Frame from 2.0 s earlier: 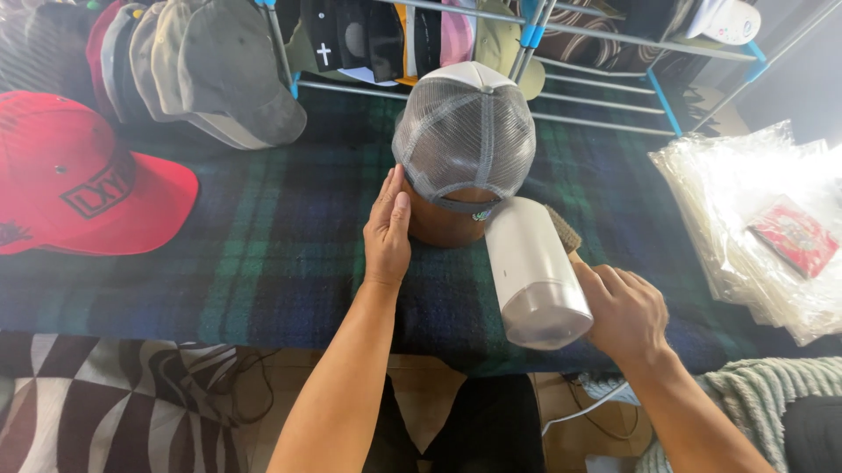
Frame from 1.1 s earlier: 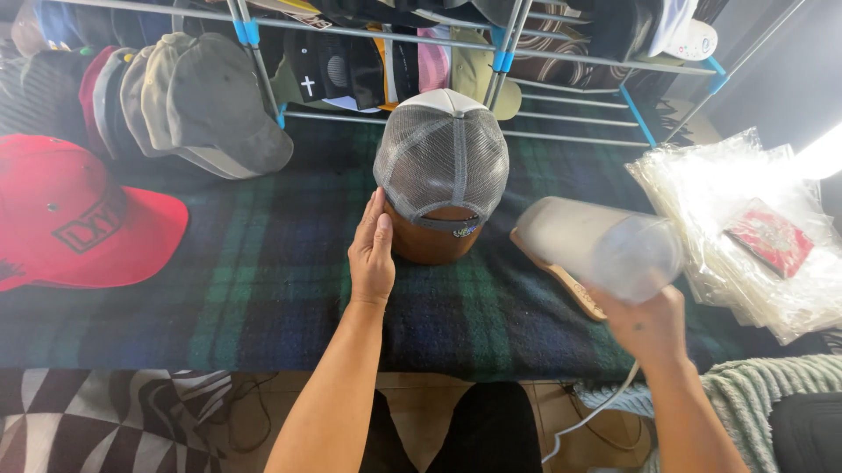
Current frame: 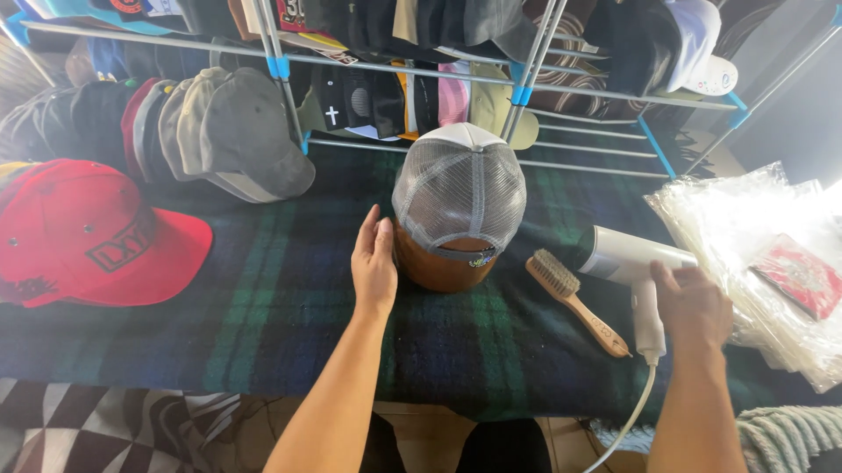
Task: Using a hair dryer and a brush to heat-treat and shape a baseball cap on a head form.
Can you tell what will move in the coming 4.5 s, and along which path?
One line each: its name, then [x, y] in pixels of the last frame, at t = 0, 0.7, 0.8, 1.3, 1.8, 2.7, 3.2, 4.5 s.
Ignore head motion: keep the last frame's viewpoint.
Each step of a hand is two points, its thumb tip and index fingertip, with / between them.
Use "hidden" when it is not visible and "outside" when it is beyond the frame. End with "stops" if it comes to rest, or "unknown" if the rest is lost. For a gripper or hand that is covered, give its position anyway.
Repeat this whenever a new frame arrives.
gray and white mesh trucker cap: [459, 192] [466, 169] [474, 151] [451, 67] [480, 106] [460, 223] stops
left hand: [385, 225]/[377, 207] [398, 145]/[394, 134] [401, 125]/[394, 112] [523, 135]/[531, 114] [396, 198]/[375, 156] [397, 278]/[420, 262] [397, 149]/[413, 149] [363, 264]/[366, 249]
right hand: [660, 262]/[672, 278] [525, 155]/[511, 160] [537, 139]/[522, 142] [514, 27]/[579, 34] [525, 151]/[518, 123] [518, 286]/[494, 263] [536, 166]/[518, 163] [638, 300]/[663, 305]

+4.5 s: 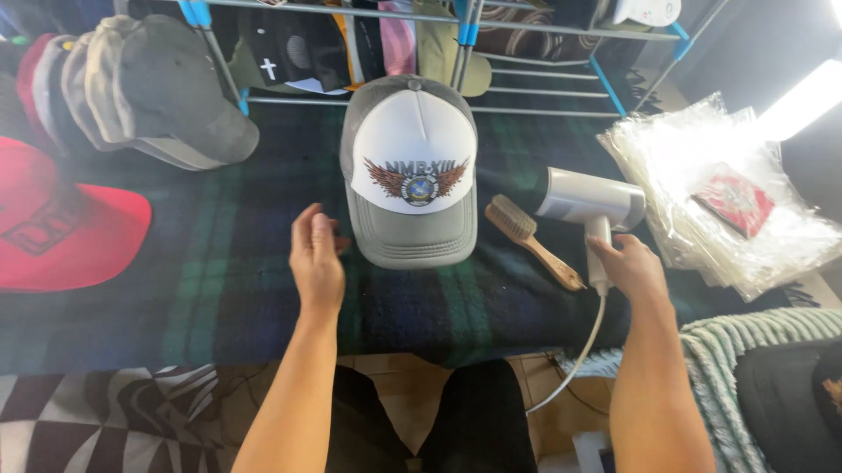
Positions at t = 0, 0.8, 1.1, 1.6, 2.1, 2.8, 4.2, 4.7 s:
white handheld dryer/steamer: [593, 208] [572, 133] [359, 41] [388, 30] [477, 62] [530, 177] [518, 216] [539, 166]
left hand: [318, 220]/[321, 206] [352, 229]/[370, 229] [361, 234]/[374, 221] [363, 235]/[375, 219] [380, 242]/[402, 229] [379, 250]/[416, 238] [383, 248]/[412, 237] [380, 253]/[410, 245]
right hand: [594, 235]/[617, 238] [590, 188]/[595, 174] [497, 94]/[501, 80] [495, 90]/[507, 90] [516, 129]/[524, 109] [505, 229]/[509, 237] [494, 262]/[505, 241] [525, 200]/[525, 207]

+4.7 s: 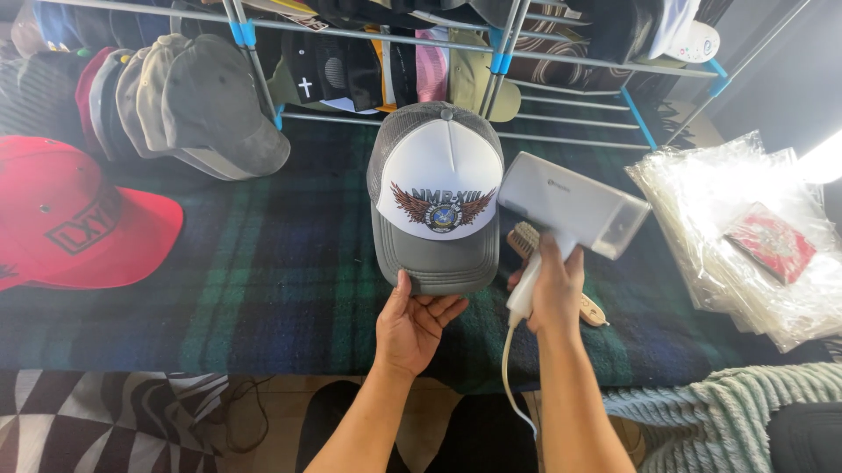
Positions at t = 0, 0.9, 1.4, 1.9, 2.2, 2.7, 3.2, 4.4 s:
white handheld dryer/steamer: [570, 210] [561, 87] [559, 162] [570, 215] [569, 179] [596, 160] [568, 106] [466, 95]
right hand: [549, 234]/[548, 240] [554, 128]/[567, 139] [563, 175]/[557, 193] [564, 245]/[556, 254] [568, 195]/[552, 215] [595, 195]/[587, 203] [574, 123]/[569, 137] [470, 170]/[500, 139]

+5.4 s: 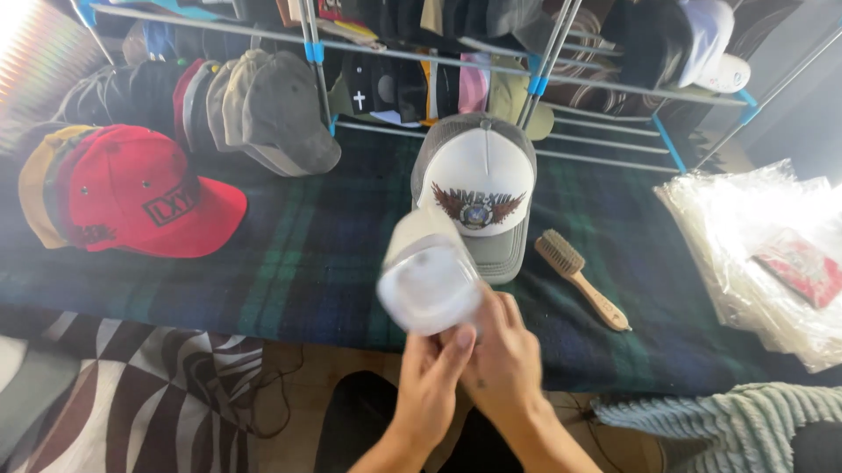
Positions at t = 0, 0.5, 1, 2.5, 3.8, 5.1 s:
gray and white mesh trucker cap: [475, 194] [475, 194] [469, 206] [475, 199] [492, 211] [474, 194]
white handheld dryer/steamer: [430, 272] [372, 201] [481, 79] [374, 217] [446, 172] [354, 179]
left hand: [476, 338]/[461, 301] [408, 238]/[400, 246] [484, 132]/[452, 128] [402, 236]/[409, 258] [446, 221]/[412, 198] [383, 189]/[374, 207]
right hand: [453, 325]/[468, 281] [539, 155]/[532, 141] [510, 107]/[497, 111] [509, 122]/[499, 115] stops

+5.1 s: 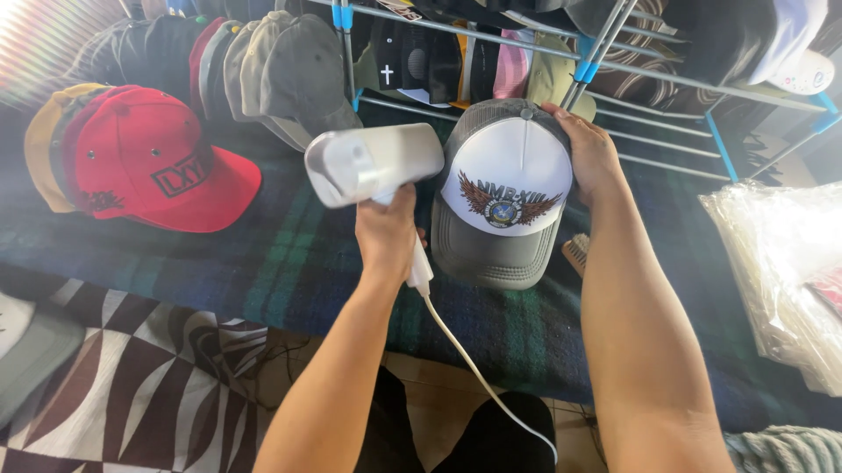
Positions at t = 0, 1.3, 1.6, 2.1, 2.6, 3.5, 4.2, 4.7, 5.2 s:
gray and white mesh trucker cap: [505, 192] [508, 181] [512, 177] [500, 182] [495, 190] [501, 191] [503, 167] [502, 169] [500, 188]
white handheld dryer/steamer: [376, 168] [432, 252] [458, 257] [527, 274] [573, 273] [611, 269] [458, 227] [390, 163] [637, 261]
left hand: [407, 182]/[396, 199] [432, 256]/[454, 250] [435, 262]/[452, 251] [432, 263]/[450, 252] [430, 260]/[449, 248] [435, 255]/[462, 240] [397, 262]/[446, 236] [398, 259]/[446, 233] [437, 256]/[469, 238]
right hand: [552, 112]/[540, 105] [472, 296]/[494, 253] [499, 302]/[522, 263] [568, 314]/[583, 280] [602, 304]/[613, 273] [623, 311]/[618, 321] [468, 284]/[501, 268] [409, 214]/[449, 204] [649, 311]/[659, 344]

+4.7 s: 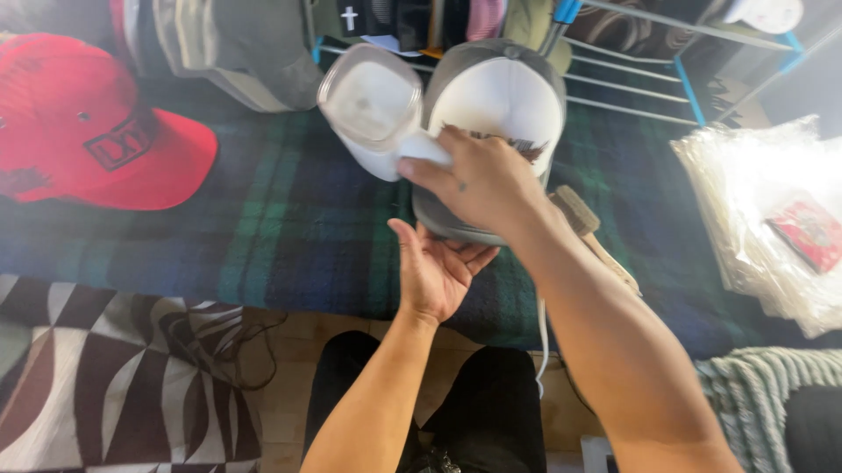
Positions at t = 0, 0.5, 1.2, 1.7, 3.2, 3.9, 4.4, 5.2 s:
gray and white mesh trucker cap: [493, 118] [491, 140] [489, 138] [510, 108] [490, 127] [480, 142] [490, 145] [493, 143]
white handheld dryer/steamer: [375, 114] [629, 209] [559, 214] [463, 156] [512, 208] [561, 159] [642, 78] [685, 125]
left hand: [387, 221]/[435, 191] [428, 216]/[459, 196] [401, 221]/[445, 197] [400, 219]/[431, 193] [393, 228]/[446, 196] [439, 224]/[448, 199] [443, 225]/[456, 202] [442, 226]/[465, 213]
right hand: [400, 171]/[440, 158] [641, 257]/[649, 288] [575, 262]/[572, 262] [475, 212]/[497, 205] [532, 262]/[538, 253] [558, 220]/[578, 224] [630, 138]/[624, 170] [676, 164]/[692, 171]

